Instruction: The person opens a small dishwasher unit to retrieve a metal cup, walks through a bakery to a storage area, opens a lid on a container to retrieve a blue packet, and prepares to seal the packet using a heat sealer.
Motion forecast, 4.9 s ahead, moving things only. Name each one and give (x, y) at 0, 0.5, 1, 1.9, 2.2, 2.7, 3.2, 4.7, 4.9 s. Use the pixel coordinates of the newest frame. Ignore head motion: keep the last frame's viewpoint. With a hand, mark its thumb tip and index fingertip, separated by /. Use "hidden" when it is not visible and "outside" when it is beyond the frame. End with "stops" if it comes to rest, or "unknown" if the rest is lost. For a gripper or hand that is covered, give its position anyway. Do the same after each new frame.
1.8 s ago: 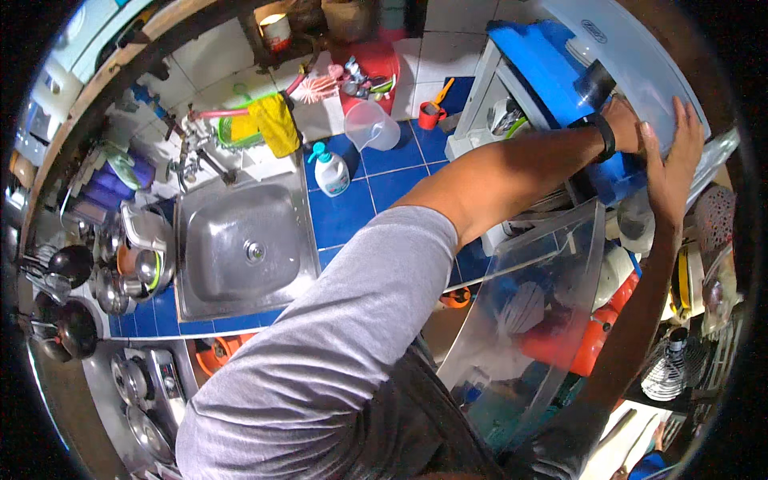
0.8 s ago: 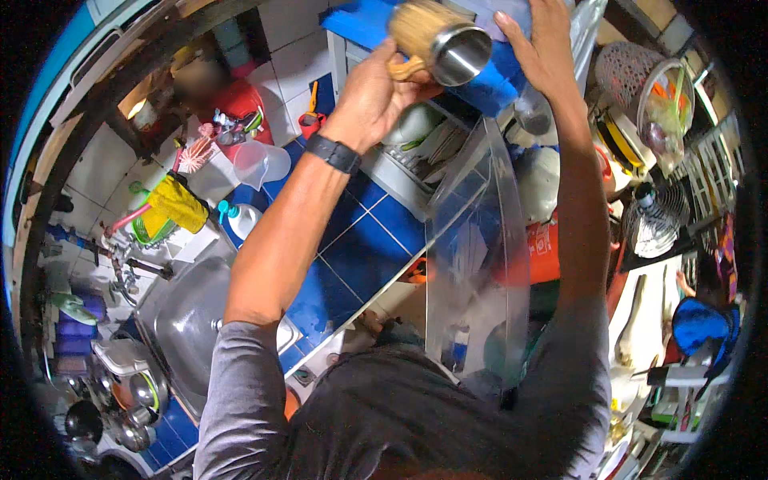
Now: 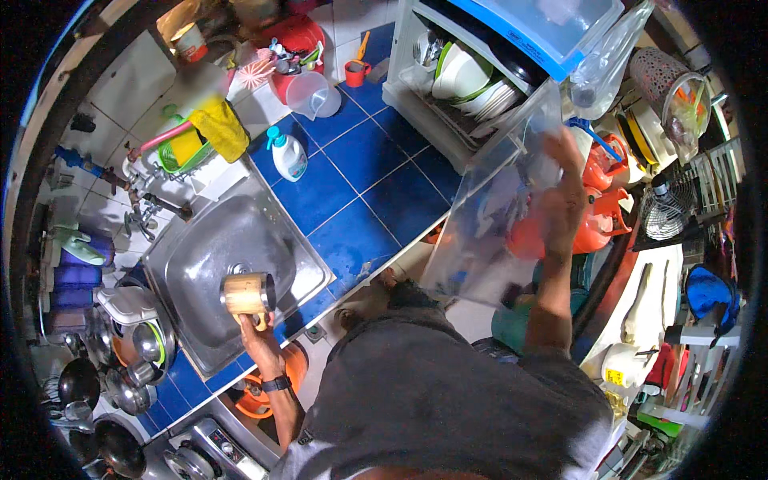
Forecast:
bamboo-clad steel mug: (247, 294) (269, 310) (317, 286) (322, 313) (318, 307) (299, 305) (316, 320) outside outside
metal spoon: hidden hidden hidden hidden (431, 34) (413, 165) hidden hidden hidden
clear plastic dish cabinet door: (502, 204) (506, 209) (545, 201) (545, 201) (545, 201) (545, 201) (545, 201) hidden hidden
left hand: (238, 317)/(244, 303) (247, 326)/(258, 313) (291, 301)/(302, 293) (303, 334)/(309, 325) (295, 328)/(306, 318) (278, 321)/(284, 310) (292, 325)/(302, 315) outside/(347, 478) outside
right hand: (569, 169)/(560, 138) (501, 245)/(513, 221) (435, 231)/(436, 224) (443, 50)/(445, 48) (429, 36)/(435, 34) (412, 174)/(403, 178) (540, 313)/(534, 317) (303, 461)/(326, 460) outside/(348, 475)

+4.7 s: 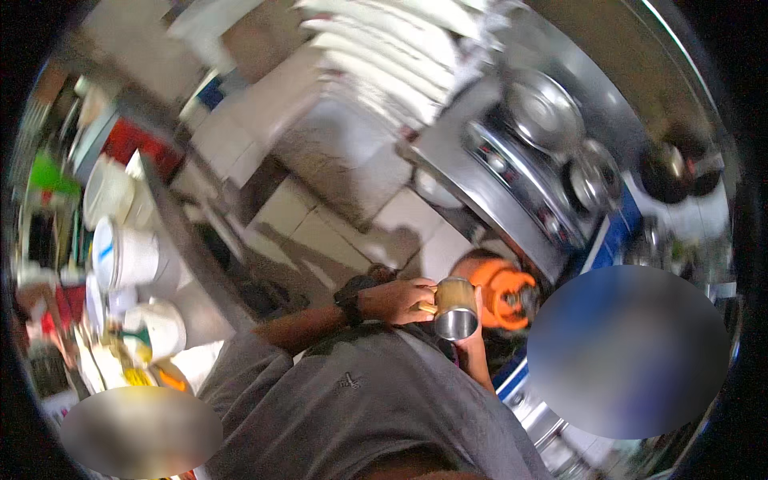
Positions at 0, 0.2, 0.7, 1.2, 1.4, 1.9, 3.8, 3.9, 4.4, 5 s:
bamboo-clad steel mug: (455, 308) (418, 245) (301, 161) (213, 142) (173, 129) (153, 117) (89, 197) (86, 213) (59, 234) (51, 288)
metal spoon: hidden hidden hidden hidden hidden hidden (114, 179) (114, 193) (88, 251) (74, 303)
left hand: (427, 319)/(430, 305) (402, 263)/(408, 248) (295, 186)/(306, 190) (208, 157)/(220, 156) (169, 149)/(178, 145) (147, 129)/(156, 134) (89, 199)/(93, 193) (85, 215)/(89, 212) (60, 239)/(63, 234) (51, 286)/(53, 282)
right hand: (479, 288)/(449, 287) (439, 241)/(417, 251) (357, 149)/(358, 162) (319, 143)/(324, 146) (305, 131)/(308, 131) (254, 117)/(254, 115) (116, 168)/(118, 173) (114, 185)/(117, 188) (89, 226)/(90, 228) (72, 293)/(74, 295)

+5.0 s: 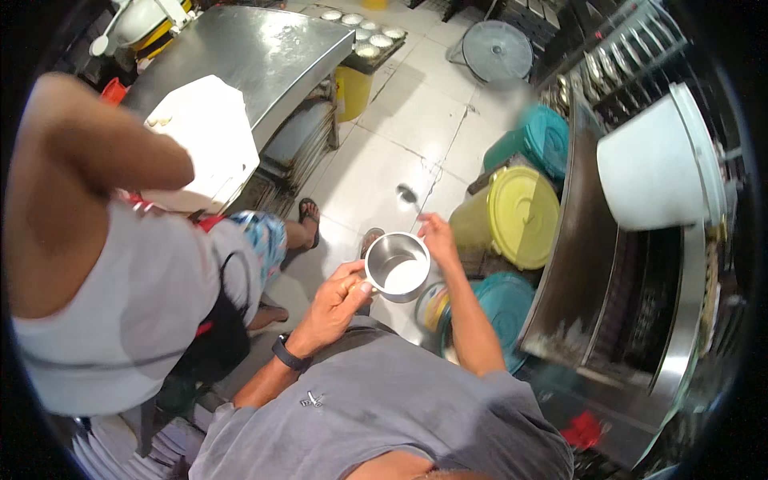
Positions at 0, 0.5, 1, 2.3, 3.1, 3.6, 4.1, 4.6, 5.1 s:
bamboo-clad steel mug: (397, 265) (450, 82) (460, 16) outside outside outside (183, 45) (188, 42) outside
metal spoon: (412, 200) (483, 213) (480, 69) outside outside outside (181, 46) (203, 9) outside
left hand: (365, 285)/(369, 298) (433, 88)/(426, 98) (450, 18)/(453, 29) outside outside outside/(248, 1) (196, 39)/(199, 43) (199, 34)/(198, 39) outside
right hand: (425, 225)/(420, 222) (485, 220)/(482, 224) (488, 77)/(485, 79) outside outside outside (205, 29)/(195, 33) (207, 29)/(195, 33) outside/(235, 6)

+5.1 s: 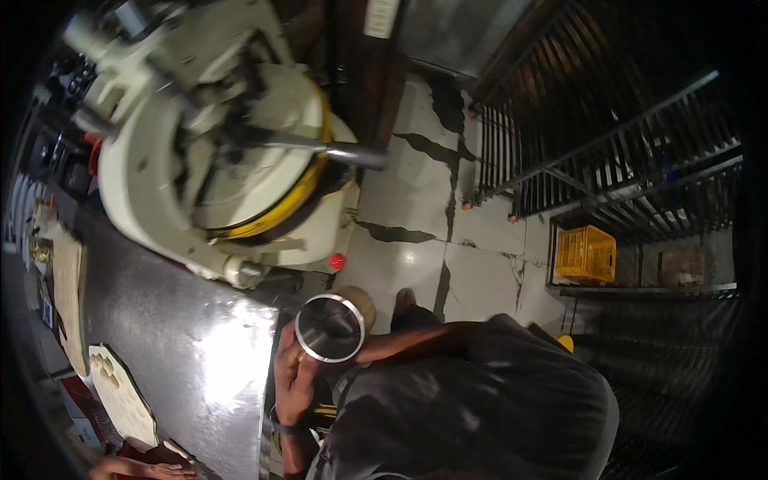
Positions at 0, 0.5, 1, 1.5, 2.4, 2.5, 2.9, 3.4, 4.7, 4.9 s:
bamboo-clad steel mug: (334, 324) (535, 194) (512, 37) outside outside outside outside outside outside outside
metal spoon: (394, 244) (520, 187) (501, 51) outside outside outside outside outside outside outside
worn white door: (456, 30) (456, 30) (456, 30) outside outside outside hidden hidden hidden hidden
left hand: (314, 352)/(324, 341) (503, 209)/(497, 216) (494, 51)/(493, 54) outside/(483, 2) outside outside outside outside outside outside
right hand: (316, 371)/(297, 356) (471, 273)/(457, 269) (519, 27)/(520, 27) outside outside outside outside outside outside outside

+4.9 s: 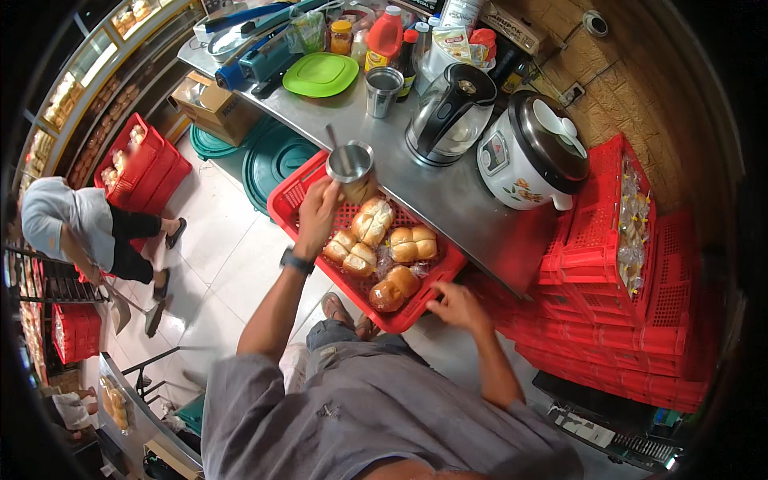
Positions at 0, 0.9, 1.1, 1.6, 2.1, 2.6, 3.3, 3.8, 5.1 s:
bamboo-clad steel mug: (353, 172) (373, 131) stops
red crate with a few bagged buns: (367, 242) (367, 242) (367, 242) (367, 242) (367, 242) (367, 242) (378, 252) (285, 198) (285, 198)
round teal bin lid: (278, 162) (278, 162) (278, 162) (278, 162) (278, 162) (278, 162) (278, 162) (286, 167) (280, 139)
left hand: (334, 184)/(340, 188) (259, 244)/(256, 238) (219, 268)/(219, 266) (190, 256)/(192, 257) (177, 187)/(178, 190) (258, 188)/(267, 186) (305, 232)/(309, 222) (252, 196)/(253, 200) (253, 162)/(257, 147)
right hand: (429, 303)/(432, 286) (421, 144)/(456, 108) (277, 242)/(285, 220) (202, 192)/(209, 186) (246, 201)/(257, 205) (353, 280)/(359, 299) (386, 315)/(388, 322) (299, 229)/(302, 236) (332, 195)/(318, 194)

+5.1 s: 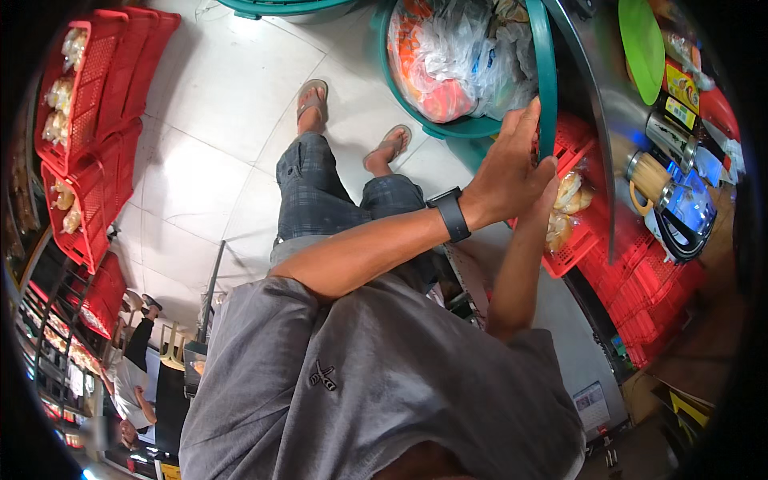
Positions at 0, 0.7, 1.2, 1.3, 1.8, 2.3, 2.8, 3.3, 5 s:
round teal bin lid: (542, 78) (581, 87) (585, 93) (582, 87) (582, 88) (579, 82) (579, 80) (580, 88) (580, 87)
white plastic bag with pink contents: (430, 66) (431, 76) (443, 83) (430, 68) (443, 89) (442, 85) (429, 69) stops
translucent plastic bag of packets: (498, 66) (498, 66) (498, 66) (515, 79) (523, 96) (523, 96) (515, 79) (519, 82) (523, 86)
left hand: (545, 164)/(533, 104) (426, 84)/(427, 55) (450, 5)/outside (509, 52)/(502, 32) (469, 42)/(489, 18) (456, 78)/(459, 63) (475, 112)/(488, 88) (481, 84)/(488, 70) (481, 103)/(487, 88)
right hand: (550, 158)/(532, 143) (606, 147)/(595, 134) (608, 146)/(597, 127) (608, 144)/(596, 125) (608, 140)/(590, 119) (607, 137)/(587, 114) (606, 136)/(590, 115) stops

